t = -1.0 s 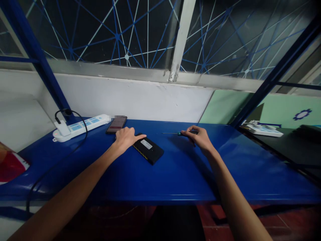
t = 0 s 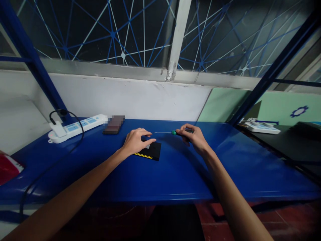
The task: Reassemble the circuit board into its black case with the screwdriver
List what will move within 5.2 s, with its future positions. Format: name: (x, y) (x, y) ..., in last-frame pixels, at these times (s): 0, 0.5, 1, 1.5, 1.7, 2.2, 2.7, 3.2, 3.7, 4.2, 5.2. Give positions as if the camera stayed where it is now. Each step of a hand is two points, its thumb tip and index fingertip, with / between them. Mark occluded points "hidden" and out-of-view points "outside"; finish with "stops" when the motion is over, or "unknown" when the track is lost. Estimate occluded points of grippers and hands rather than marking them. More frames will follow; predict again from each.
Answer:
black rectangular case: (145, 149) (145, 149) (145, 149) (145, 149) (144, 149) (144, 140) (143, 138) (143, 138) (142, 139) (141, 142) (137, 145)
green and black screwdriver: (175, 133) (173, 134) (172, 134) (177, 131) (179, 130) (182, 128) (179, 131) (178, 132) (177, 131) (174, 135) (173, 138)
left hand: (155, 140)/(152, 137) (152, 137)/(153, 138) (152, 137)/(153, 138) (151, 144)/(153, 136) (151, 156)/(156, 138) (152, 149)/(156, 130) (149, 145)/(153, 126) (148, 145)/(152, 126) (150, 147)/(154, 127) (150, 150)/(153, 130) (153, 154)/(153, 137)
right hand: (177, 130)/(183, 133) (174, 132)/(181, 134) (174, 132)/(180, 134) (179, 129)/(185, 132) (182, 128)/(187, 131) (186, 126)/(190, 129) (181, 129)/(187, 131) (180, 129)/(186, 132) (180, 130)/(185, 130) (176, 134)/(181, 134) (176, 136)/(181, 140)

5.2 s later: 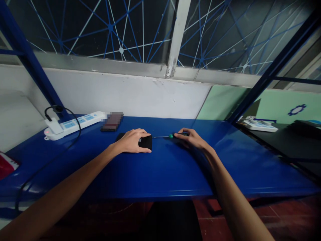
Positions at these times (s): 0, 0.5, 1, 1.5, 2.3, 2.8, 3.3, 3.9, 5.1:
left hand: (151, 152)/(152, 135) (155, 153)/(153, 135) (155, 152)/(153, 134) (155, 152)/(153, 134) (154, 153)/(152, 135) (153, 154)/(152, 136) (154, 154)/(153, 136) (153, 153)/(153, 135) (153, 154)/(153, 125)
right hand: (175, 134)/(180, 137) (174, 135)/(181, 139) (175, 132)/(184, 140) (175, 131)/(180, 138) (173, 133)/(180, 139) (174, 132)/(180, 139) (174, 132)/(180, 140) (174, 131)/(180, 139) (177, 126)/(181, 134)

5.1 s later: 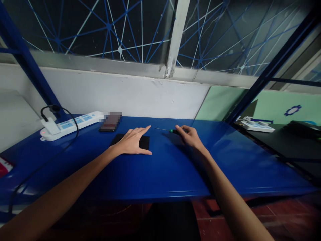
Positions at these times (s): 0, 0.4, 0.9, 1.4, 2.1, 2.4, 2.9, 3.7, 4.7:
black rectangular case: (131, 143) (132, 142) (133, 143) (133, 143) (133, 143) (133, 143) (133, 143) (133, 143) (135, 133)
green and black screwdriver: (173, 131) (168, 133) (167, 132) (166, 133) (165, 133) (167, 132) (168, 132) (168, 133) (174, 132)
left hand: (152, 154)/(152, 125) (152, 150)/(151, 125) (146, 132)/(147, 131) (146, 133)/(146, 133) (148, 134)/(148, 134) (147, 133)/(147, 134) (147, 132)/(146, 133) (147, 132)/(148, 132) (145, 141)/(148, 122)

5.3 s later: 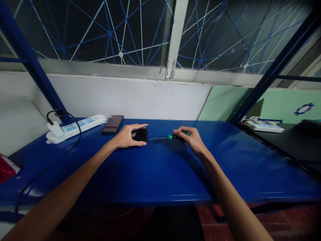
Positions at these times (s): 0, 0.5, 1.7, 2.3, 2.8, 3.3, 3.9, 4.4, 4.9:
black rectangular case: (136, 136) (137, 137) (132, 142) stops
green and black screwdriver: (171, 137) (171, 138) (170, 143) stops
left hand: (145, 143)/(149, 125) (147, 145)/(150, 127) (150, 150)/(152, 134) stops
right hand: (174, 131)/(178, 138) (174, 132)/(178, 138) (172, 139)/(177, 142) (172, 143)/(176, 143) (171, 144)/(177, 144) (171, 143)/(178, 146) (171, 139)/(181, 147) (171, 139)/(182, 148) (170, 141)/(179, 148)

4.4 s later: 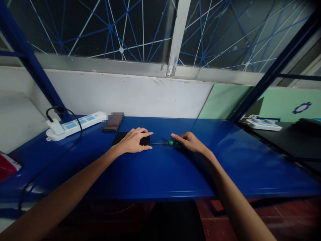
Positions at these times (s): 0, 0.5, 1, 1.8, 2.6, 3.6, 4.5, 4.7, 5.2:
right hand: (172, 136)/(184, 145) (172, 139)/(180, 146) (171, 141)/(181, 148) (171, 141)/(177, 143) (174, 132)/(182, 141) (172, 134)/(180, 142) (171, 139)/(177, 143) (171, 140)/(177, 142) (171, 137)/(180, 145)

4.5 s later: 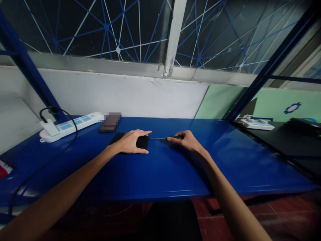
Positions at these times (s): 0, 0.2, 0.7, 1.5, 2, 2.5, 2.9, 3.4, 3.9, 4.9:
right hand: (168, 139)/(174, 143) (168, 140)/(174, 142) (168, 137)/(177, 145) (167, 142)/(172, 143) (167, 144)/(173, 143) (167, 140)/(172, 146) (166, 145)/(173, 142) (167, 144)/(173, 145) (167, 141)/(172, 146) (166, 145)/(172, 142)

